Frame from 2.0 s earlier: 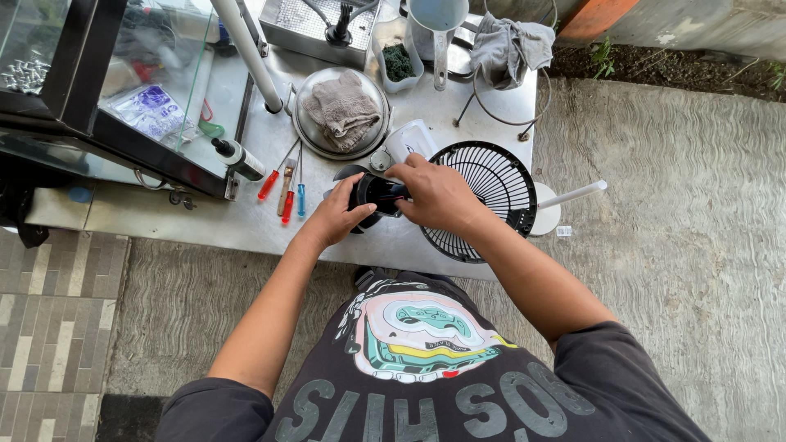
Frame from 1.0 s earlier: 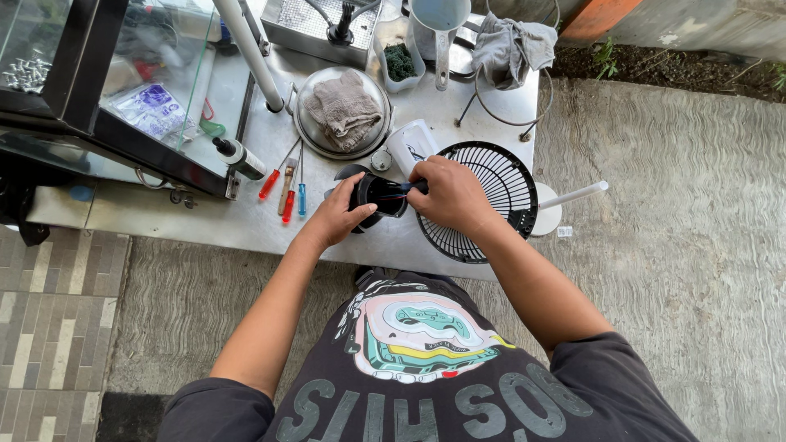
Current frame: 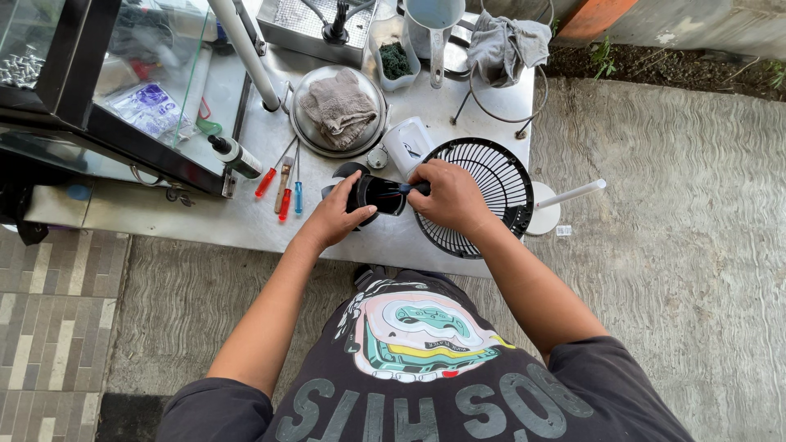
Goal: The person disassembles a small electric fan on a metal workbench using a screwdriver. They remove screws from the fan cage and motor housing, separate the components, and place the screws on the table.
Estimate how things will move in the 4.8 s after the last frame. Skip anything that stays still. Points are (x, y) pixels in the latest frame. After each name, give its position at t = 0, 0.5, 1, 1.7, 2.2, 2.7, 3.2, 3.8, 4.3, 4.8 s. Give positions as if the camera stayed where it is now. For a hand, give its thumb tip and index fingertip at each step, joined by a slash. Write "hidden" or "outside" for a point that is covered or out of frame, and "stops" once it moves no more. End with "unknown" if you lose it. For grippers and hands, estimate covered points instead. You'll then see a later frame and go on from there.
dark blue-handled screwdriver: (407, 188) (403, 187) (404, 188) (427, 191) (478, 193) (499, 173) (463, 152) (480, 145) (494, 139) (494, 139)
black fan motor housing with blades: (370, 194) (367, 195) (367, 194) (369, 194) (354, 196) (337, 207) stops
small metal screw: hidden hidden hidden hidden (446, 183) (486, 186) (453, 204) (354, 249) (181, 313) (58, 195)
left hand: (374, 210)/(357, 170) (374, 212)/(356, 171) (373, 212)/(355, 171) (376, 210)/(358, 165) (443, 190)/(444, 180) (485, 193)/(481, 186) (454, 215)/(454, 204) (358, 255)/(352, 247) (178, 318)/(171, 317) (18, 259)/(40, 263)
right hand: (413, 195)/(415, 185) (411, 194)/(411, 185) (412, 195)/(414, 185) (446, 199)/(445, 189) (520, 200)/(520, 188) (540, 174)/(534, 169) (490, 160)/(495, 147) (410, 208)/(393, 202) (197, 313)/(179, 312) (74, 204)/(59, 197)

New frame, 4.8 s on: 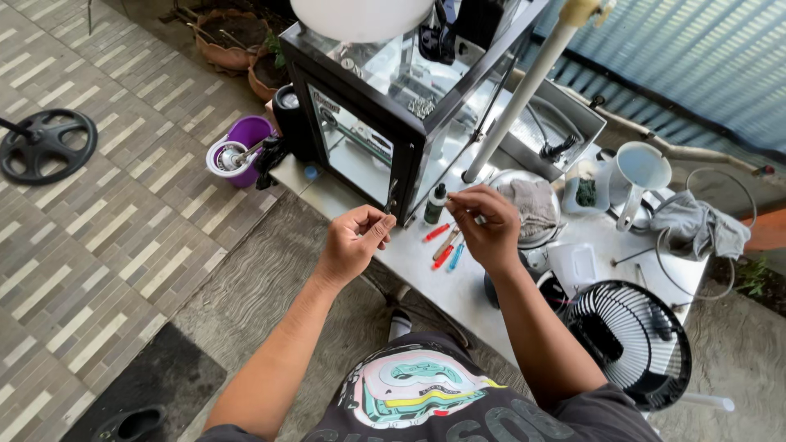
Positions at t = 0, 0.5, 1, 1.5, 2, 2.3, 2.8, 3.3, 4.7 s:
dark blue-handled screwdriver: (664, 295) (664, 295) (664, 295) (664, 295) (664, 295) (664, 295) (664, 295) (669, 314) (604, 304)
black fan motor housing with blades: (534, 291) (534, 291) (534, 291) (534, 291) (534, 291) (534, 291) (534, 291) (534, 291) (582, 280)
small metal screw: (448, 196) (416, 99) hidden hidden hidden hidden hidden hidden hidden
left hand: (392, 221)/(391, 228) (383, 152)/(384, 152) (427, 188)/(429, 190) (512, 282)/(515, 281) (618, 333)/(616, 331) (682, 357)/(676, 354) (736, 342)/(733, 340) (753, 332)/(744, 326) (617, 298)/(608, 264)
right hand: (450, 205)/(450, 198) (419, 109)/(420, 96) (479, 176)/(484, 167) (570, 323)/(573, 317) (665, 406)/(670, 397) (728, 426)/(734, 417) outside (741, 345)/(744, 340) (687, 326)/(687, 310)

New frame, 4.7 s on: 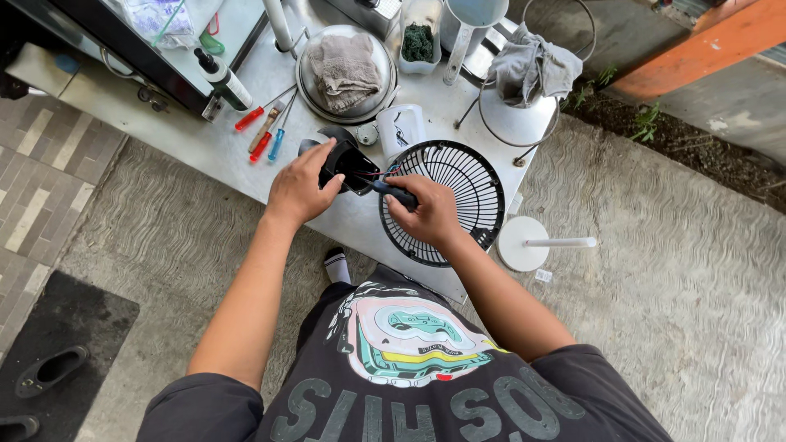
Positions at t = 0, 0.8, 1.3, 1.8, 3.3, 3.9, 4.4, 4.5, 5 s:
dark blue-handled screwdriver: (381, 187) (366, 190) (368, 190) (362, 191) (362, 183) (361, 178) (360, 174) (363, 175) (368, 173)
left hand: (340, 178)/(331, 139) (335, 177)/(338, 146) (335, 176)/(340, 148) stops
right hand: (388, 198)/(389, 180) (367, 203)/(372, 188) (365, 204)/(372, 190) (350, 191)/(365, 192) (362, 196)/(354, 180) (345, 188)/(361, 167) (343, 176)/(363, 170) (356, 170)/(371, 179) (361, 173)/(378, 178)

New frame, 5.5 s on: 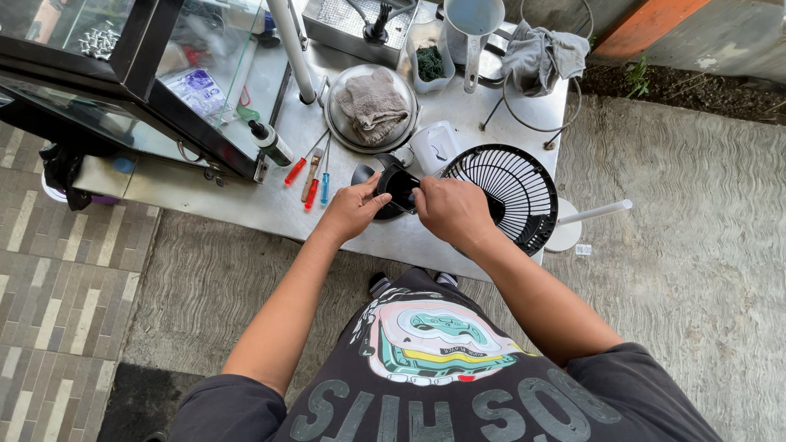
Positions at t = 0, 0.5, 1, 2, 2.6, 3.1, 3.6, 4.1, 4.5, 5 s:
right hand: (413, 196)/(426, 199) (416, 203)/(421, 194) (425, 213)/(419, 201) (413, 222)/(418, 189) (418, 215)/(422, 207) (422, 217)/(425, 206) (429, 222)/(423, 205) (414, 216)/(418, 202) (415, 215)/(421, 203) (420, 220)/(422, 203)

